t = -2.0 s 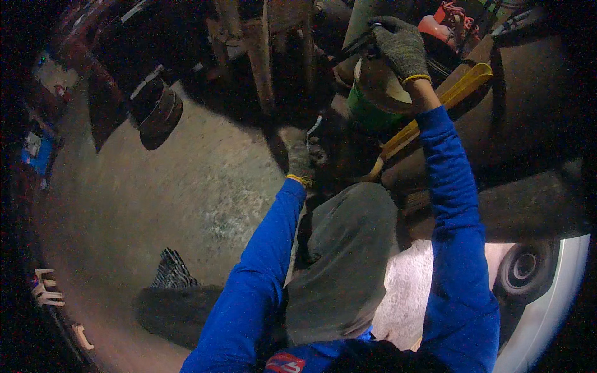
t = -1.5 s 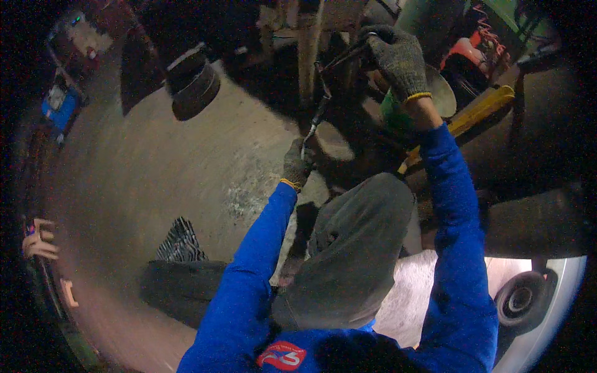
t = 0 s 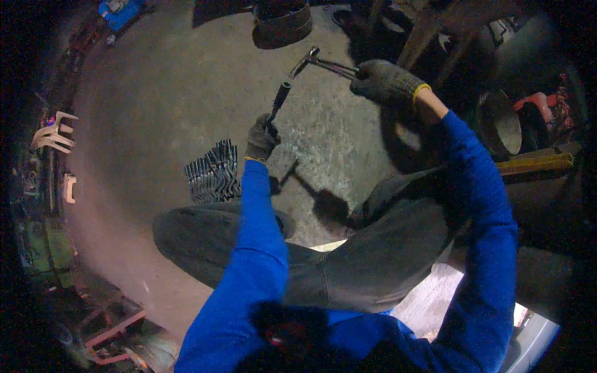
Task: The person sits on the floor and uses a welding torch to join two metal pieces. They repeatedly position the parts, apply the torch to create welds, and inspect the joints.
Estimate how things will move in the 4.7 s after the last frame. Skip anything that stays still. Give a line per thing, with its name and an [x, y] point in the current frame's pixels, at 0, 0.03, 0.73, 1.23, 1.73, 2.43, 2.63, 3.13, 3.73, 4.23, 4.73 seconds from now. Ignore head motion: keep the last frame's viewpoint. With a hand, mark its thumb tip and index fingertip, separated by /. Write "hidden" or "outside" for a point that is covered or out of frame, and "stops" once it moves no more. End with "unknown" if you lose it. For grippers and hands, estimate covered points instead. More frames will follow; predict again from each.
T-shaped metal chipping hammer: [328, 65] [333, 60] [333, 94] [333, 96] [333, 104] [331, 103] [330, 101] [330, 103] [331, 104] [334, 104] [337, 99]
bent metal rod with tube socket: [276, 107] [278, 105] [220, 183] [272, 209] [288, 218] [285, 213] [284, 213] [283, 215] [282, 217] [285, 207] [305, 164]
left hand: [275, 120]/[275, 119] [277, 122]/[276, 119] [223, 176]/[230, 166] [258, 206]/[269, 195] [272, 225]/[286, 215] [270, 221]/[282, 213] [270, 221]/[281, 211] [269, 221]/[282, 211] [270, 220]/[281, 213] [272, 207]/[282, 199] [269, 139]/[268, 151]
right hand: [353, 82]/[367, 84] [355, 79]/[370, 80] [370, 110]/[373, 99] [378, 111]/[378, 99] [380, 120]/[372, 100] [373, 114]/[373, 102] [367, 113]/[373, 103] [366, 113]/[371, 103] [369, 115]/[374, 105] [372, 114]/[375, 104] [377, 108]/[375, 96]

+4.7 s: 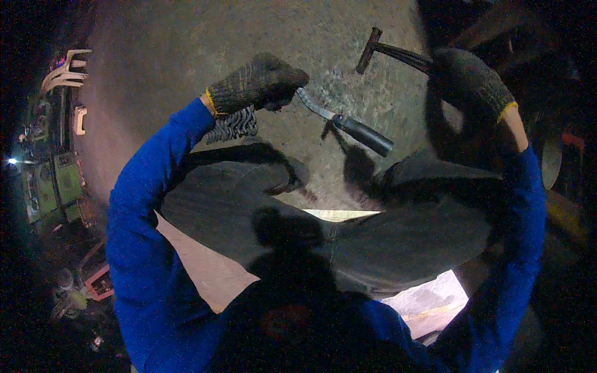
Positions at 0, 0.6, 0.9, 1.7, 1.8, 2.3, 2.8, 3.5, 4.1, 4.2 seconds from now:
T-shaped metal chipping hammer: [393, 52] [399, 47] [408, 43] [397, 42] [414, 37] [373, 21] [371, 25] stops
bent metal rod with tube socket: [337, 119] [339, 92] [302, 68] [277, 75] [299, 63] [321, 57] [330, 54] stops
left hand: [298, 79]/[294, 92] [295, 57]/[284, 75] [261, 45]/[266, 37] [257, 54]/[239, 53] [273, 36]/[254, 45] [290, 32]/[271, 58] [296, 27]/[278, 56] [295, 26]/[278, 55] [293, 32]/[277, 57] [294, 32]/[278, 56]
right hand: [438, 80]/[440, 66] [446, 74]/[443, 60] [455, 72]/[452, 59] [450, 67]/[439, 49] [464, 71]/[459, 50] [434, 61]/[437, 40] [428, 60]/[438, 33] [427, 62]/[436, 32] [434, 62]/[439, 44] [433, 62]/[439, 44]

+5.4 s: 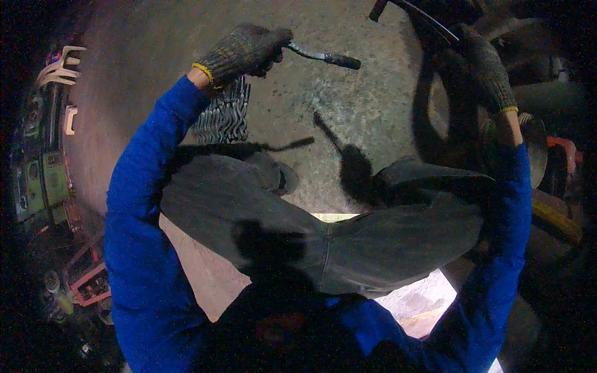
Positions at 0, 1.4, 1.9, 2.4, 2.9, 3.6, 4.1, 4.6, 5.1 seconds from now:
T-shaped metal chipping hammer: [413, 11] [375, 32] [377, 31] [379, 29] [376, 27] [379, 29] [376, 35] stops
right hand: [447, 49]/[455, 33] [423, 73]/[430, 46] [420, 69]/[429, 45] [423, 69]/[430, 54] [422, 72]/[430, 41] [424, 70]/[433, 53] [421, 72]/[428, 56] [420, 69]/[433, 61] [420, 69]/[432, 59]

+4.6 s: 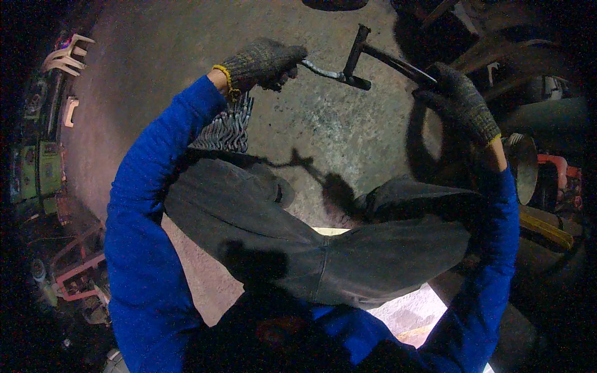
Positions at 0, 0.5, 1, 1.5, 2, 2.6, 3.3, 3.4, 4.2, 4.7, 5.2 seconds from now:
left hand: [310, 51]/[291, 72] [309, 51]/[291, 71] [309, 54]/[293, 72] [309, 50]/[294, 71] [318, 47]/[300, 71] [316, 47]/[300, 69] [317, 49]/[300, 72] [317, 49]/[299, 71] [308, 59]/[308, 59] [317, 51]/[297, 69] [320, 47]/[300, 68]
right hand: [420, 92]/[432, 84] [419, 92]/[432, 82] [420, 92]/[431, 84] [430, 88]/[437, 75] [440, 83]/[445, 77] [433, 83]/[440, 74] stops

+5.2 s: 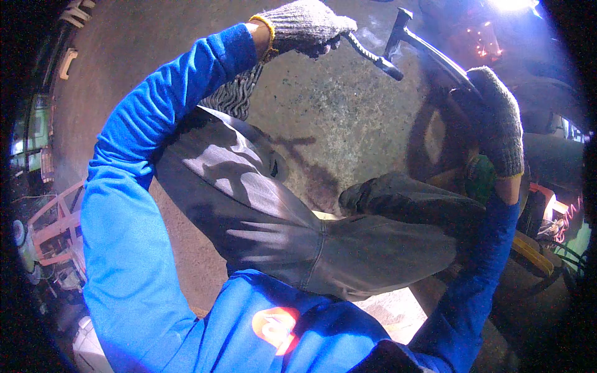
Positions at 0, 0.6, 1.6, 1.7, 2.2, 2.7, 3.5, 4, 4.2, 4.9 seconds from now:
T-shaped metal chipping hammer: [424, 48] [420, 48] [417, 47] [417, 48] [420, 47] [411, 48] [418, 48] [419, 47] [431, 46] [431, 40]
bent metal rod with tube socket: [376, 60] [374, 61] [373, 61] [373, 61] [375, 60] [366, 61] [373, 60] [366, 50] [373, 46] [382, 35]
left hand: [356, 29]/[329, 45] [355, 24]/[336, 44] [349, 29]/[334, 43] [351, 25]/[334, 43] [354, 31]/[337, 42] [352, 24]/[336, 41] [341, 31]/[327, 44] [336, 20]/[317, 45] [334, 17]/[316, 41] [341, 10]/[326, 35]
right hand: [461, 92]/[468, 85] [461, 91]/[466, 86] [460, 93]/[463, 81] [462, 92]/[463, 83] [463, 92]/[467, 84] [463, 95]/[465, 80] [475, 93]/[469, 75] [460, 93]/[472, 74] [470, 95]/[478, 76] [447, 86]/[456, 84]

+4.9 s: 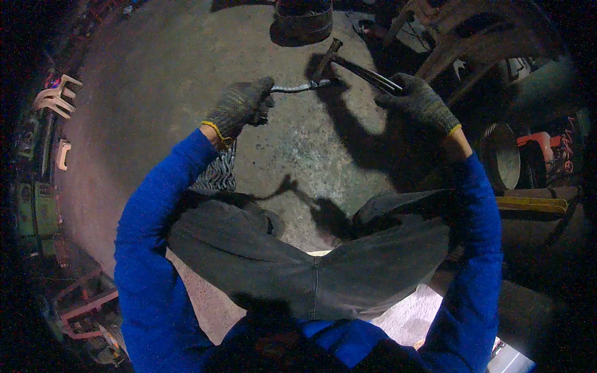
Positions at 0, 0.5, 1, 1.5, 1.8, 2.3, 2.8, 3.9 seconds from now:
T-shaped metal chipping hammer: [353, 68] [345, 85] [346, 99] [333, 137] [319, 145] [310, 145] [313, 144] [359, 140]
bent metal rod with tube socket: [308, 86] [296, 112] [277, 157] [272, 160] [273, 159] [271, 159] [275, 159] [283, 170]
left hand: [272, 79]/[269, 102] [282, 104]/[273, 114] [273, 143]/[266, 140] [259, 154]/[254, 154] [262, 158]/[258, 158] [259, 160]/[254, 159] [265, 167]/[260, 167] [340, 161]/[337, 158]
right hand: [380, 100]/[390, 94] [364, 98]/[374, 103] [357, 108]/[364, 106] [334, 146]/[342, 153] [329, 157]/[335, 156] [323, 157]/[326, 151] [322, 157]/[326, 151] [359, 155]/[362, 160]

